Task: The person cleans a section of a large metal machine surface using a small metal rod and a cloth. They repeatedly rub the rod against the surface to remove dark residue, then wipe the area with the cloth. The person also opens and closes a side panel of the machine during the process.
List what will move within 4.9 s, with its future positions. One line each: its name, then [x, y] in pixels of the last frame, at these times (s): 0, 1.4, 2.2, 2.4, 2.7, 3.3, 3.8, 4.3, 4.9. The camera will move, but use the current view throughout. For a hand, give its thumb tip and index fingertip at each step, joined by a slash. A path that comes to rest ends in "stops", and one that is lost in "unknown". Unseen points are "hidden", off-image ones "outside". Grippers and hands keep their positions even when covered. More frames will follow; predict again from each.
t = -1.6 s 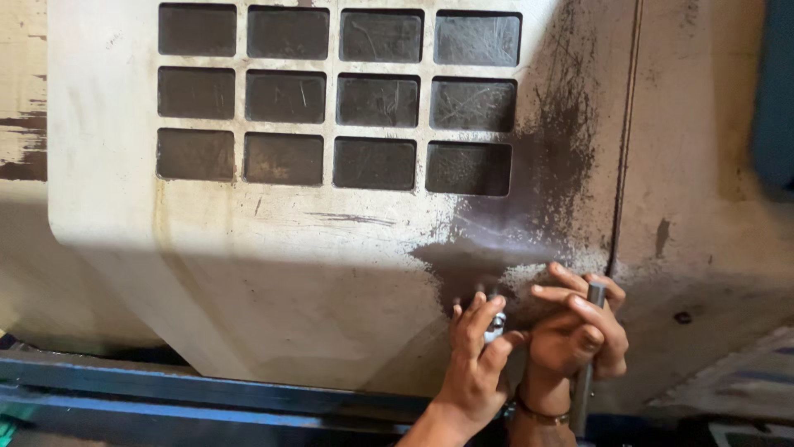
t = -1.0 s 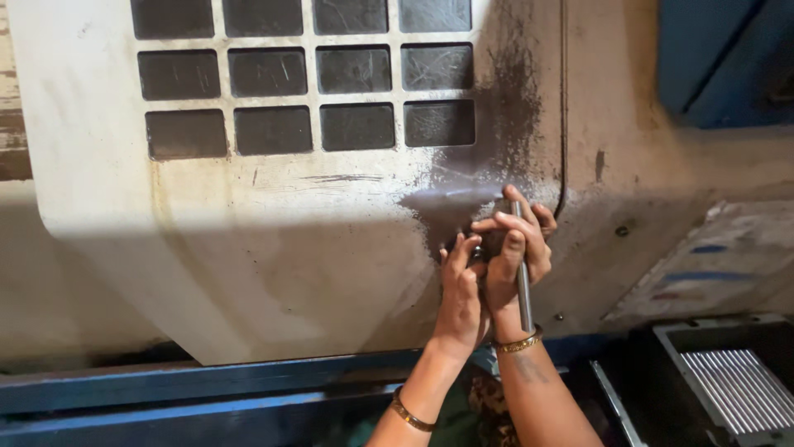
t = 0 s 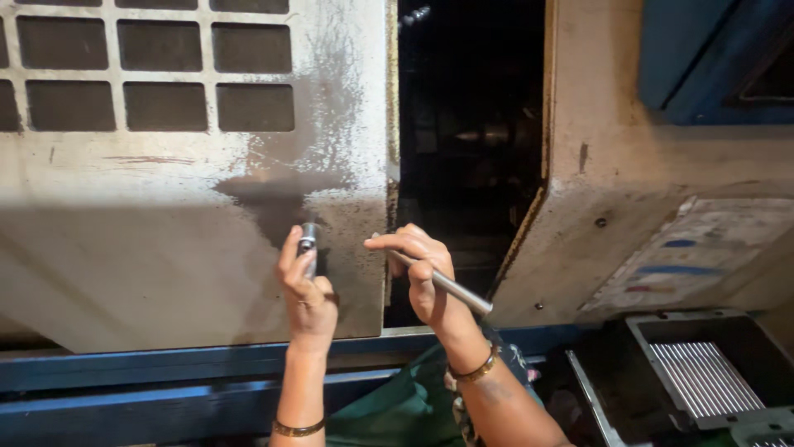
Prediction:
sliding machine door with grid window: [122, 143] [4, 121] [7, 126] [5, 122] [3, 125] [0, 125] outside outside outside
steel rod: [434, 274] [386, 124] [387, 93] [374, 92] [380, 90] [374, 101] [376, 100] [377, 98] [378, 106]
shiny machined steel rod: hidden [345, 121] [362, 148] [366, 142] [380, 134] [350, 143] stops
left hand: [313, 273]/[308, 254] [245, 235]/[232, 237] [247, 234]/[234, 236] [247, 234]/[236, 237] [246, 235]/[235, 236] [237, 236]/[226, 239] [234, 238]/[223, 241] stops
right hand: [415, 268]/[368, 242] [366, 115]/[353, 109] [396, 100]/[369, 117] [370, 108]/[359, 132] [366, 130]/[392, 120] [331, 142]/[370, 120] [331, 144]/[368, 120] stops

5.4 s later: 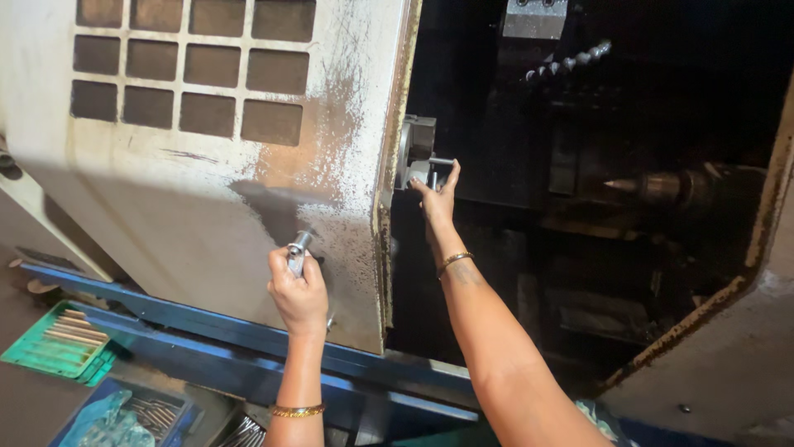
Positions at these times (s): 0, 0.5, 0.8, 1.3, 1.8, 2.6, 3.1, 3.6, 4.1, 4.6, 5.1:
sliding machine door with grid window: [175, 140] [176, 143] [182, 146] [254, 170] [267, 163] [329, 161] [413, 211] stops
steel rod: [439, 161] [423, 176] [423, 176] [423, 176] hidden hidden hidden hidden hidden hidden hidden
shiny machined steel rod: [434, 180] [436, 194] [484, 200] hidden hidden [554, 368] [511, 405] [530, 403] [575, 423] outside outside
left hand: [304, 252]/[295, 253] [304, 251]/[295, 249] [301, 248]/[289, 245] [318, 245]/[307, 250] [416, 285]/[408, 280] [493, 354]/[482, 323] [518, 430]/[513, 392] [539, 424]/[536, 410] [571, 425]/[577, 416] outside outside
right hand: [413, 181]/[456, 160] [418, 196]/[452, 175] [463, 211]/[467, 193] outside outside [545, 388]/[548, 361] [509, 408]/[505, 398] [531, 425]/[522, 407] [567, 433]/[562, 409] outside outside

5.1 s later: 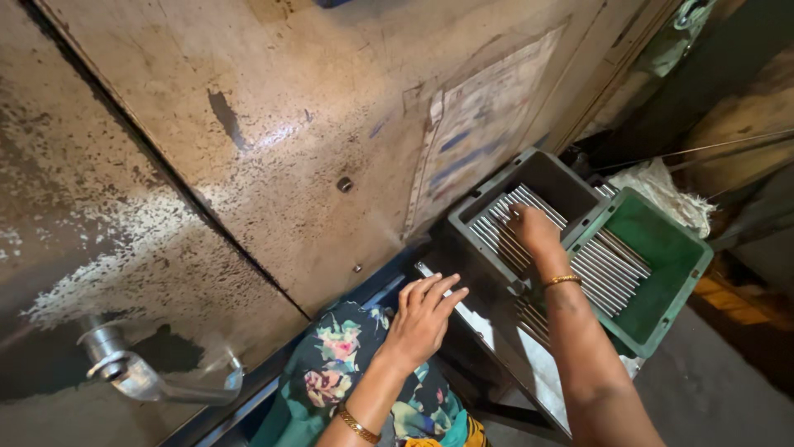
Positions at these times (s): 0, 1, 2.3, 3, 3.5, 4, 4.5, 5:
dark floral cloth: [360, 366] [360, 366] [368, 370] [331, 361] [365, 382] [354, 372] stops
left hand: [444, 311]/[462, 290] [410, 403]/[406, 360] [369, 382]/[333, 333] [329, 367]/[319, 349] [372, 432]/[359, 345] [487, 406]/[517, 367] [469, 366]/[488, 339] [466, 384]/[487, 370]
right hand: [509, 221]/[510, 208] [479, 236]/[475, 223] [386, 321]/[342, 349] [336, 389]/[343, 338] [405, 360]/[395, 321] [499, 324]/[501, 299] [519, 336]/[521, 312] [518, 328]/[520, 312]

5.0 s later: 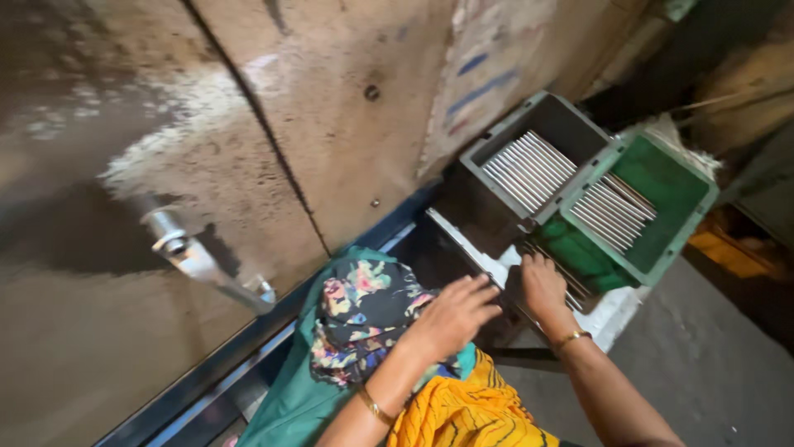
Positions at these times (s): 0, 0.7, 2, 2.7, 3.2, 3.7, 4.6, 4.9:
dark steel rod: [524, 279] [495, 265] [390, 261] [326, 330] [332, 306] [366, 303] [355, 306] [342, 318]
dark floral cloth: [367, 317] [378, 329] [352, 347] [313, 365] [311, 373] [312, 371] outside outside
left hand: [476, 321]/[497, 307] [359, 280]/[359, 278] [347, 303]/[356, 300] [314, 315]/[335, 332] [347, 315]/[364, 319] [386, 326]/[374, 298] [346, 363]/[340, 330] [312, 386]/[320, 359]
right hand: [526, 280]/[527, 265] [496, 252]/[492, 243] [432, 254]/[435, 237] [374, 385]/[360, 345] [373, 345]/[361, 292] [363, 311]/[344, 273] [362, 290]/[334, 237] [343, 325]/[294, 324]

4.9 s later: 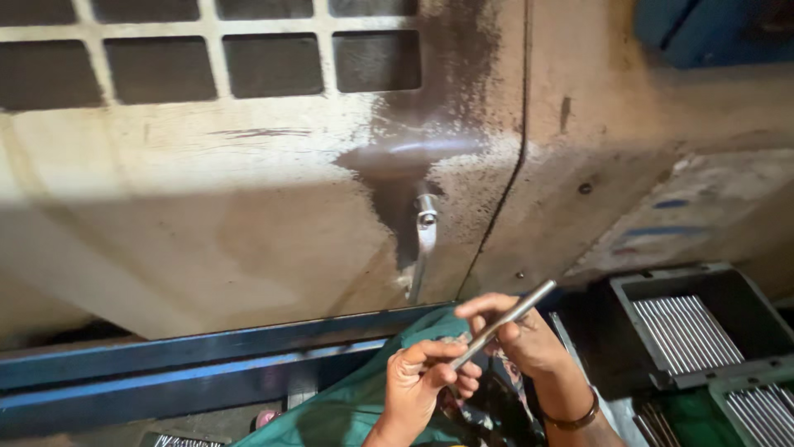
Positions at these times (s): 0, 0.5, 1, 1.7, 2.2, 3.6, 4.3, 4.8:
dark steel rod: [501, 325] [543, 258] [522, 216] [463, 241] [464, 246] stops
left hand: [451, 366]/[460, 351] [432, 309]/[422, 308] [427, 245]/[437, 216] [451, 257]/[408, 221] [441, 255]/[413, 222] [445, 255]/[408, 218] stops
right hand: [512, 328]/[462, 311] [562, 263]/[512, 262] [514, 206]/[505, 185] [452, 248]/[452, 227] [454, 258]/[469, 230] [447, 253]/[455, 232] [448, 246]/[459, 229] [447, 246]/[459, 228]

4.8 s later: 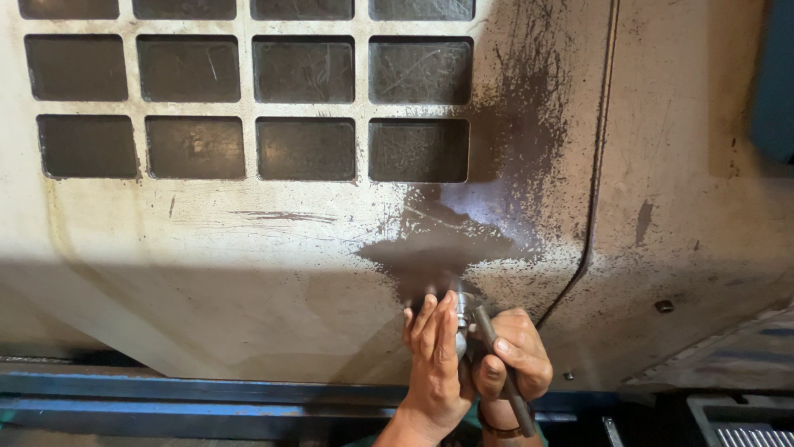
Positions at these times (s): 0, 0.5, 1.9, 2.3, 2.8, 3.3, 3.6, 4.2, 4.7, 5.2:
dark steel rod: [505, 371] [501, 370] [504, 368] [504, 370] [505, 374] [506, 371] [502, 373] [500, 371] [507, 370] [477, 366]
right hand: [489, 365]/[506, 345] [486, 357]/[503, 342] [491, 367]/[511, 344] [492, 365]/[508, 344] [485, 388]/[504, 349] [488, 383]/[508, 347] [490, 367]/[502, 342] [483, 367]/[501, 343] [486, 371]/[507, 347] [444, 382]/[456, 334]

